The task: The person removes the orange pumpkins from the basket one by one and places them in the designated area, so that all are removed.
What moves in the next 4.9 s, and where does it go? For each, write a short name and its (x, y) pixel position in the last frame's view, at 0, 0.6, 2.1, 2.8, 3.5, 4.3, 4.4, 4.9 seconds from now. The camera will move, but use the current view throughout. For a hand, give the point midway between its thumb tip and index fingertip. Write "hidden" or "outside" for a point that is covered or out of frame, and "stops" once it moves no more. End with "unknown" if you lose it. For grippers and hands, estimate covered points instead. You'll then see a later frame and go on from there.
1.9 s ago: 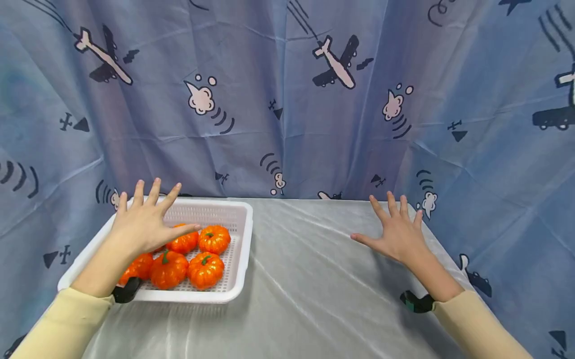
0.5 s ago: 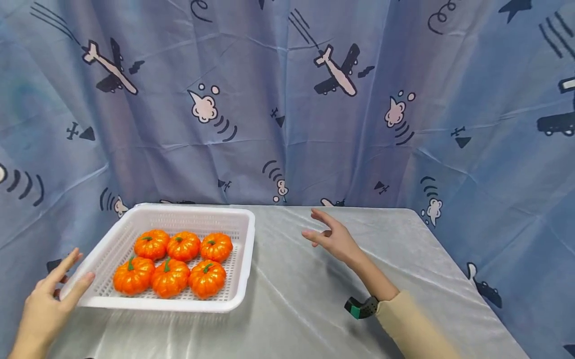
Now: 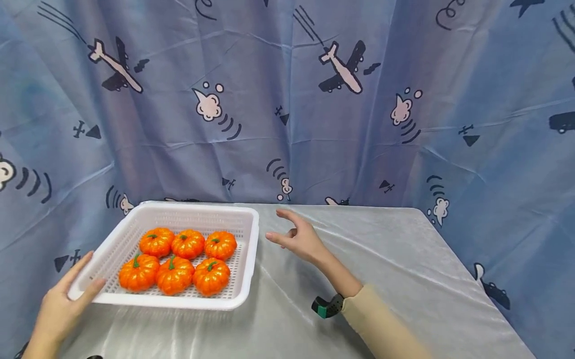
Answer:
small orange pumpkin: (220, 245) (220, 245) (218, 245) (216, 244) (213, 227) (273, 219) (281, 219) (306, 214)
right hand: (281, 221) (242, 209) (226, 247) (227, 249) (223, 226) (284, 219) (291, 217) (316, 213)

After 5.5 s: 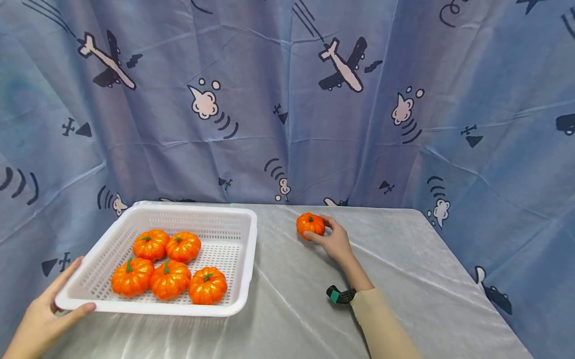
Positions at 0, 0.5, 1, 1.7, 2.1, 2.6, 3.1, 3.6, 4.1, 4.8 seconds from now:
right hand: (322, 225) (321, 227) (321, 227) (322, 220) (312, 213) (261, 206) (223, 198) (201, 203) (194, 230) (199, 245)

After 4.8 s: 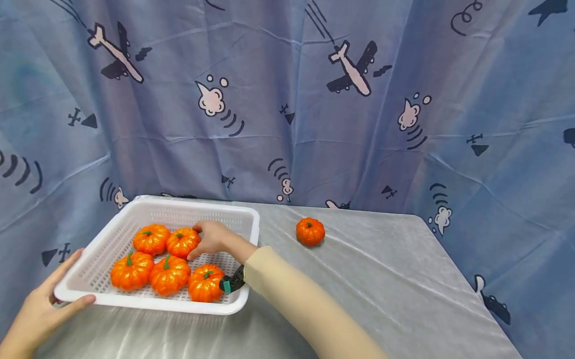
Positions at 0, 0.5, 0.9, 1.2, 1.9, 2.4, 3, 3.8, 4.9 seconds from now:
small orange pumpkin: (183, 243) (183, 244) (182, 244) (182, 243) (176, 229) (183, 224) (227, 222) (272, 230) (346, 220)
right hand: (200, 242) (200, 242) (198, 244) (196, 243) (190, 229) (197, 225) (240, 222) (284, 230) (359, 220)

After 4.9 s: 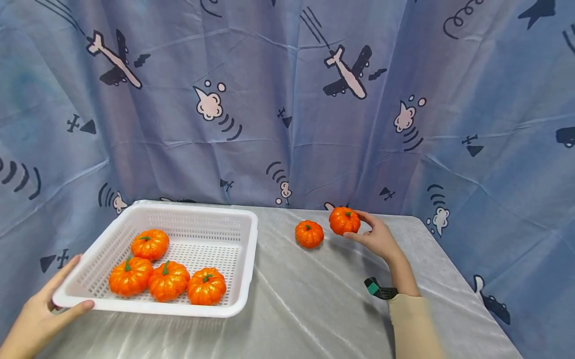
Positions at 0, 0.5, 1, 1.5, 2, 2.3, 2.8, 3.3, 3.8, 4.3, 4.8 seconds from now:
small orange pumpkin: (344, 221) (338, 236) stops
right hand: (358, 221) (352, 235) (350, 236) (352, 232) (348, 223) (334, 220) (296, 222) (260, 227) (231, 222) (201, 216) (179, 203)

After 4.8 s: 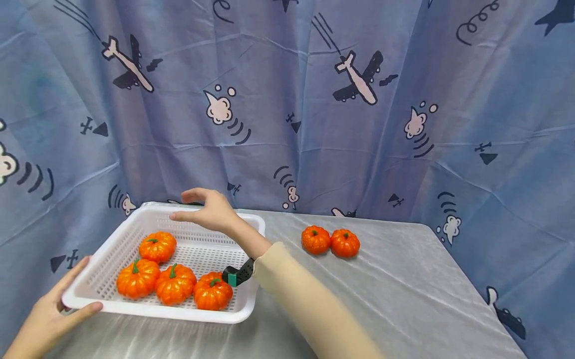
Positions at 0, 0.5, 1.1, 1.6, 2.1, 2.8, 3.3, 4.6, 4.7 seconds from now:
small orange pumpkin: (157, 247) (157, 247) (157, 247) (157, 247) (157, 247) (157, 248) (155, 249) (164, 236) (167, 238)
right hand: (187, 206) (185, 201) (174, 226) (174, 244) (178, 247) (175, 247) (173, 248) (181, 237) (185, 238)

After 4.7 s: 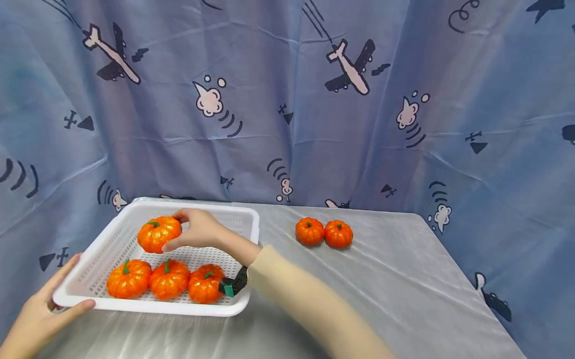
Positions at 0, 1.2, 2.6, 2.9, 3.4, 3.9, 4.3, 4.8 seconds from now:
small orange pumpkin: (159, 234) (229, 213) (314, 244) (311, 250) (311, 254) stops
right hand: (178, 234) (246, 214) (329, 245) (326, 251) stops

